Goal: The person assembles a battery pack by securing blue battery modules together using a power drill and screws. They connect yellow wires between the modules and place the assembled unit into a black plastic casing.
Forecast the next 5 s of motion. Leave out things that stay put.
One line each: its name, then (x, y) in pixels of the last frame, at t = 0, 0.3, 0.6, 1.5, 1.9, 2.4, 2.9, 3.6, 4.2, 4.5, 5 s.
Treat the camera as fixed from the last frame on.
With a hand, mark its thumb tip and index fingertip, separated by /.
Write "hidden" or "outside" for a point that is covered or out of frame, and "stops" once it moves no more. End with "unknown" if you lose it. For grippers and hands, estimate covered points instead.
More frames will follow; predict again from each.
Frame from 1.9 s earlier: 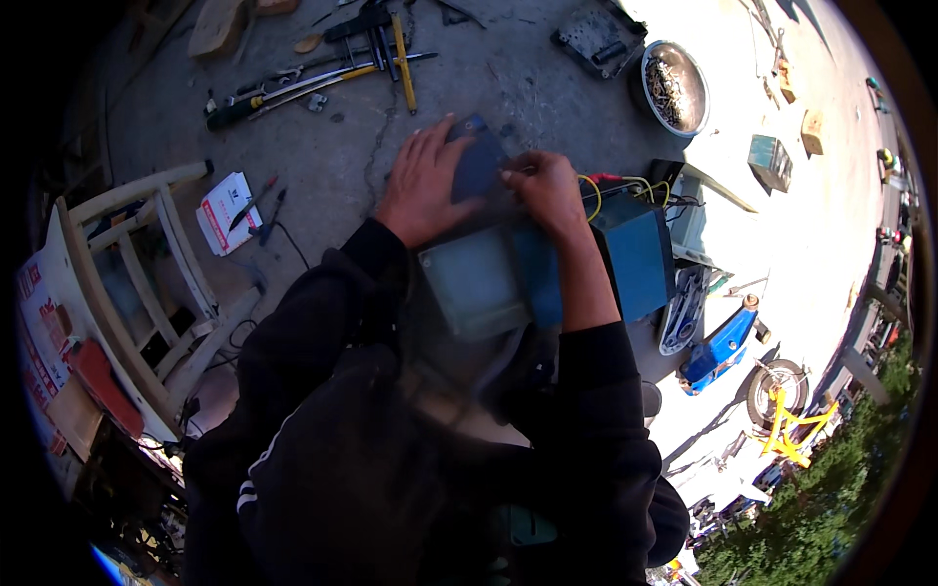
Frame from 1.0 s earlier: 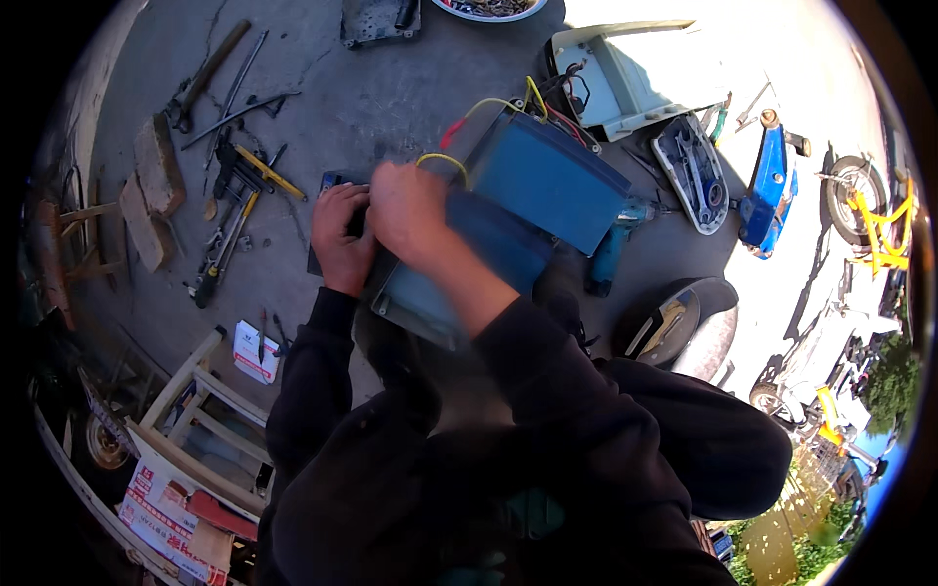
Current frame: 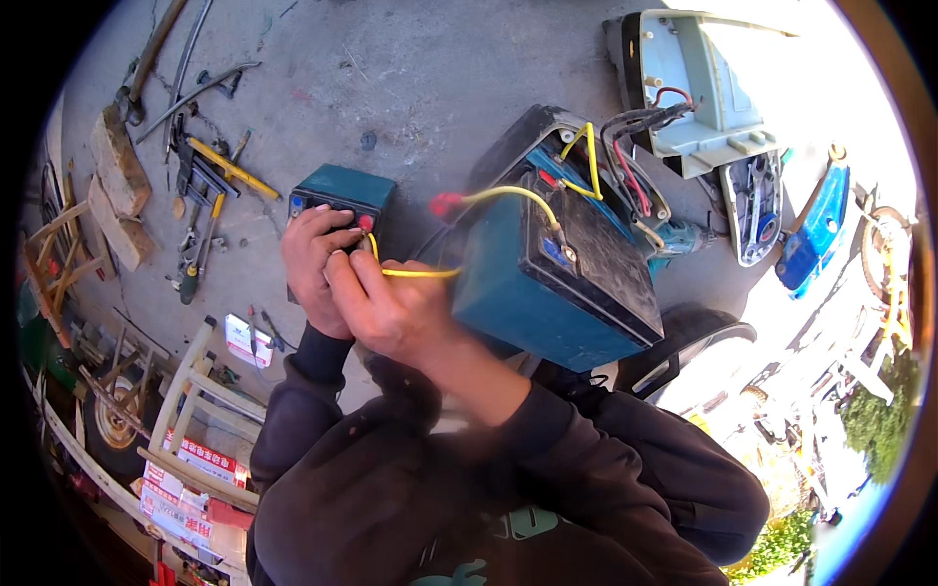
dark blue battery module: (340, 217) (339, 224) (326, 224) (325, 241) (333, 242) stops
teal cordless drill: (674, 242) (674, 242) (674, 242) (692, 535) (414, 350) (430, 328) (425, 317) (400, 268) (402, 257) (405, 253) (404, 249)
left hand: (360, 244)/(355, 231) (362, 226)/(358, 215) (381, 206)/(369, 196) (380, 209)/(365, 197) (383, 206)/(365, 194) (387, 212)/(369, 202) (387, 210)/(369, 198) (383, 212)/(366, 203) (379, 205)/(362, 201) stops
right hand: (355, 282)/(345, 258) (367, 293)/(358, 283) (712, 265)/(728, 261) (682, 464)/(691, 409) (414, 339)/(429, 270) (433, 318)/(446, 265) (450, 310)/(444, 255) (452, 280)/(456, 234) (457, 276)/(458, 228) (463, 274)/(463, 223) (464, 265)/(468, 234)

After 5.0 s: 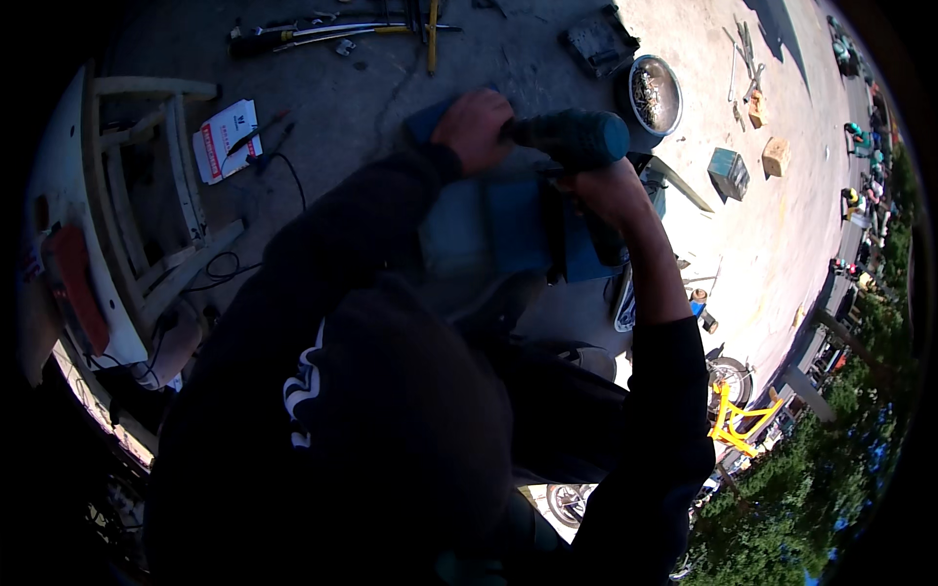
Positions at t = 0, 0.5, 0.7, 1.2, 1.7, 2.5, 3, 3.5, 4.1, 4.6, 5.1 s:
dark blue battery module: (440, 127) (442, 126) (439, 127) (442, 124) (441, 124) (442, 122) (456, 121) (476, 134) (468, 163) (462, 155) (462, 155)
teal cordless drill: (576, 149) (579, 148) (574, 149) (576, 148) (570, 146) (574, 149) (577, 146) (741, 344) (592, 280) (573, 291) (573, 291)
left hand: (507, 134)/(504, 123) (508, 130)/(506, 90) (507, 136)/(503, 87) (507, 137)/(506, 87) (502, 136)/(506, 88) (500, 139)/(507, 93) (497, 143)/(508, 98) (486, 125)/(492, 85) (472, 138)/(483, 102) (384, 164)/(388, 123) (259, 288)/(251, 271)
right hand: (565, 181)/(569, 173) (561, 180)/(567, 172) (558, 181)/(564, 172) (563, 179)/(567, 173) (561, 177)/(572, 159) (579, 173)/(583, 159) (580, 172)/(581, 160) (700, 326)/(709, 306) (568, 272)/(582, 287) (513, 272)/(513, 267) (603, 291)/(600, 286)

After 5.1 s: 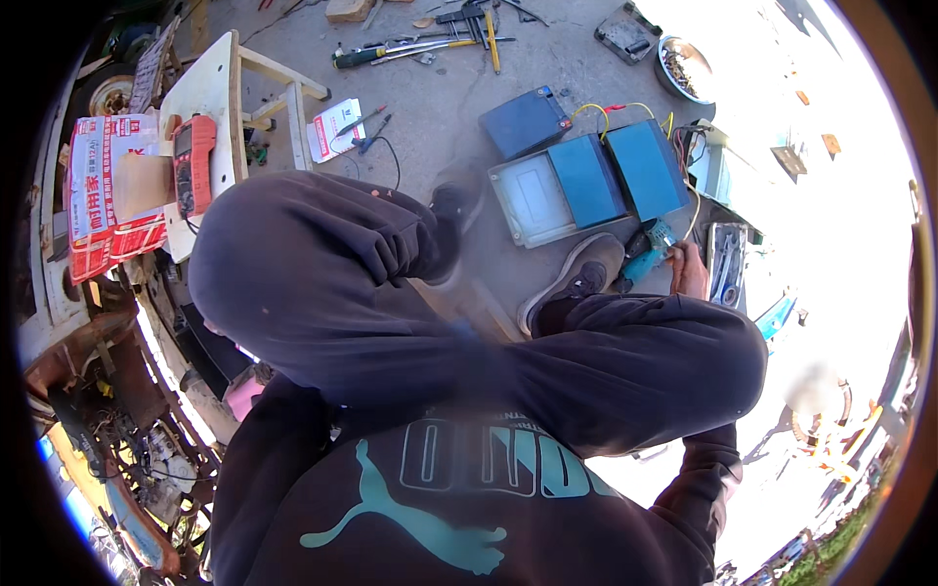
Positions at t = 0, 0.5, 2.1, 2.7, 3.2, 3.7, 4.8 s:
dark blue battery module: (525, 122) (525, 122) (525, 122) (525, 122) (525, 122) (525, 122) (529, 86)
grey plastic battery casing tray: (531, 201) (531, 201) (536, 173) (542, 143) (544, 181) stops
blue battery module: (586, 180) (586, 180) (596, 158) (600, 142) (593, 154) stops
blue battery module: (646, 168) (646, 168) (645, 141) (656, 154) (650, 147) stops
left hand: (352, 258)/(347, 246) (352, 415)/(345, 366) (506, 172)/(510, 176) (509, 129)/(508, 141) (527, 228)/(526, 218) (522, 240)/(528, 235) (526, 58)/(517, 59)
right hand: (679, 246)/(676, 245) (730, 87)/(714, 87) (663, 140)/(665, 137) (674, 125)/(668, 122) (670, 124)/(663, 121) (668, 130)/(663, 126) (754, 80)/(743, 74)

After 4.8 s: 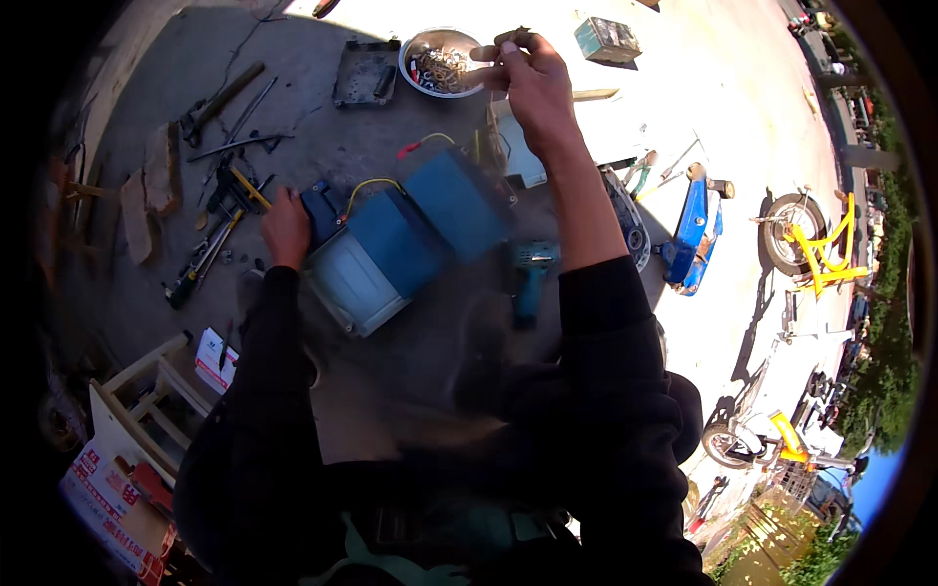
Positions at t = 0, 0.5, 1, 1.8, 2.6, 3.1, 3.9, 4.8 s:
dark blue battery module: (317, 214) (333, 249) (321, 252) (318, 261) (318, 261) (318, 261) (327, 246) (365, 345)
left hand: (295, 192)/(290, 196) (298, 241)/(293, 245) (289, 228)/(285, 232) (387, 303)/(380, 294) (443, 308)/(431, 299) (446, 314)/(437, 295) (335, 284)/(292, 227) (361, 365)/(364, 291)
right hand: (508, 44)/(492, 46) (497, 106)/(491, 105) (433, 306)/(434, 297) (435, 310)/(433, 296) (434, 291)/(439, 285) (454, 284)/(455, 280) (439, 297)/(439, 296) (416, 305)/(401, 313)

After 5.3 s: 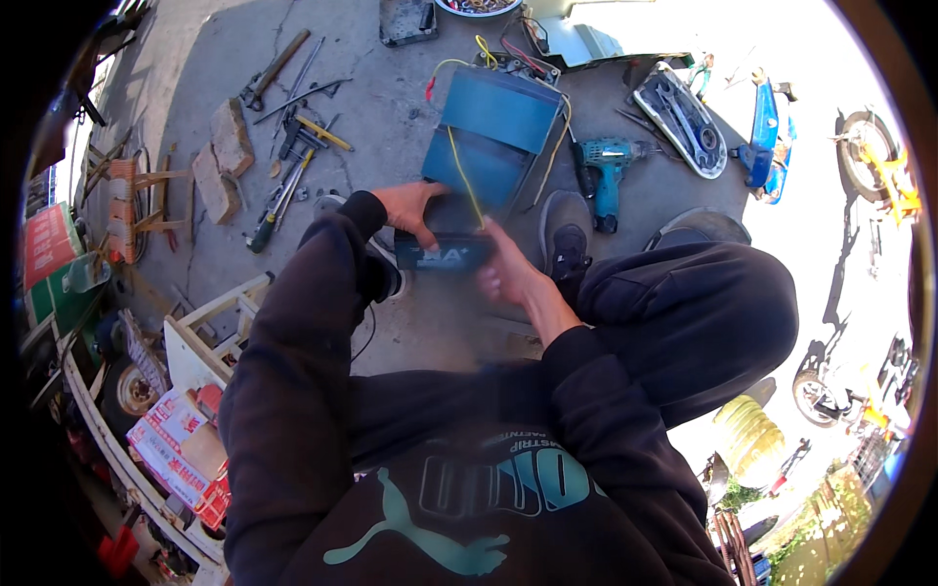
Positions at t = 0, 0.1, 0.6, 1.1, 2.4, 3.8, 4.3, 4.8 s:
dark blue battery module: (444, 245) (445, 245) (454, 227) (456, 217) (454, 218) (469, 234) (460, 222) (452, 221)
left hand: (432, 248)/(449, 199) (434, 246)/(450, 197) (427, 205)/(407, 200) (435, 203)/(410, 194) (413, 169)/(398, 183) (432, 182)/(434, 196) (466, 205)/(412, 188) (480, 213)/(412, 199)
right hand: (490, 215)/(472, 242) (490, 217)/(473, 241) (497, 211)/(481, 252) (494, 215)/(467, 255) (457, 233)/(473, 240) (466, 262)/(491, 255) (451, 263)/(482, 243) (437, 269)/(445, 243)

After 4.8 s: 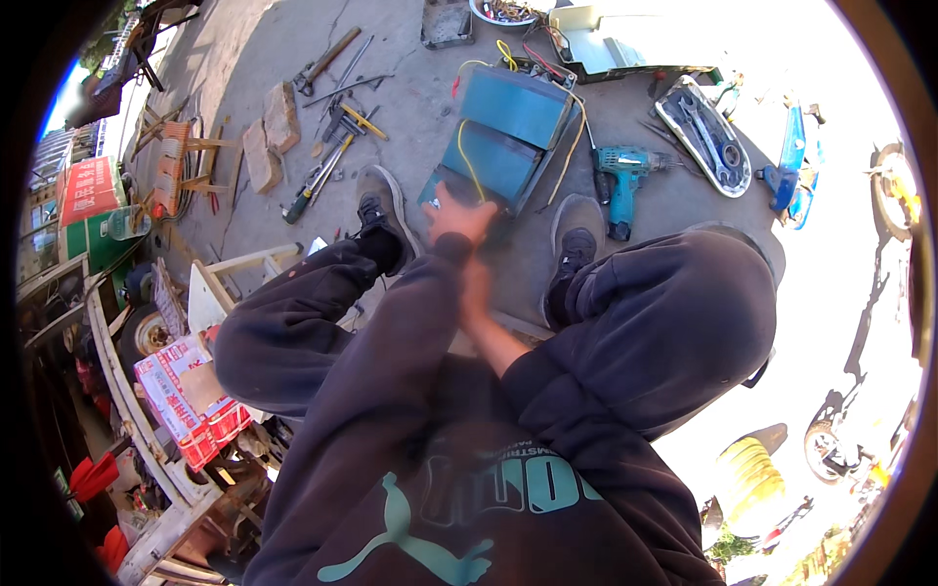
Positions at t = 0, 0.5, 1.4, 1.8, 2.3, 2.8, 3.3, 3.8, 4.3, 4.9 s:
dark blue battery module: (457, 202) (465, 228) (460, 203) (460, 202) (464, 227) stops
pale yellow wire: (575, 146) (575, 146) (577, 149) (564, 140) (564, 137) (558, 141) stops
left hand: (494, 206)/(435, 187) (463, 196)/(455, 199) (476, 232)/(422, 182) (478, 230)/(423, 181) (489, 195)/(488, 187) (487, 178)/(490, 178) stops
right hand: (448, 254)/(460, 232) (494, 219)/(489, 226) (550, 194)/(556, 202) (517, 183)/(511, 194) (509, 166)/(500, 174) (526, 189)/(521, 178) (500, 186)/(496, 185) stops

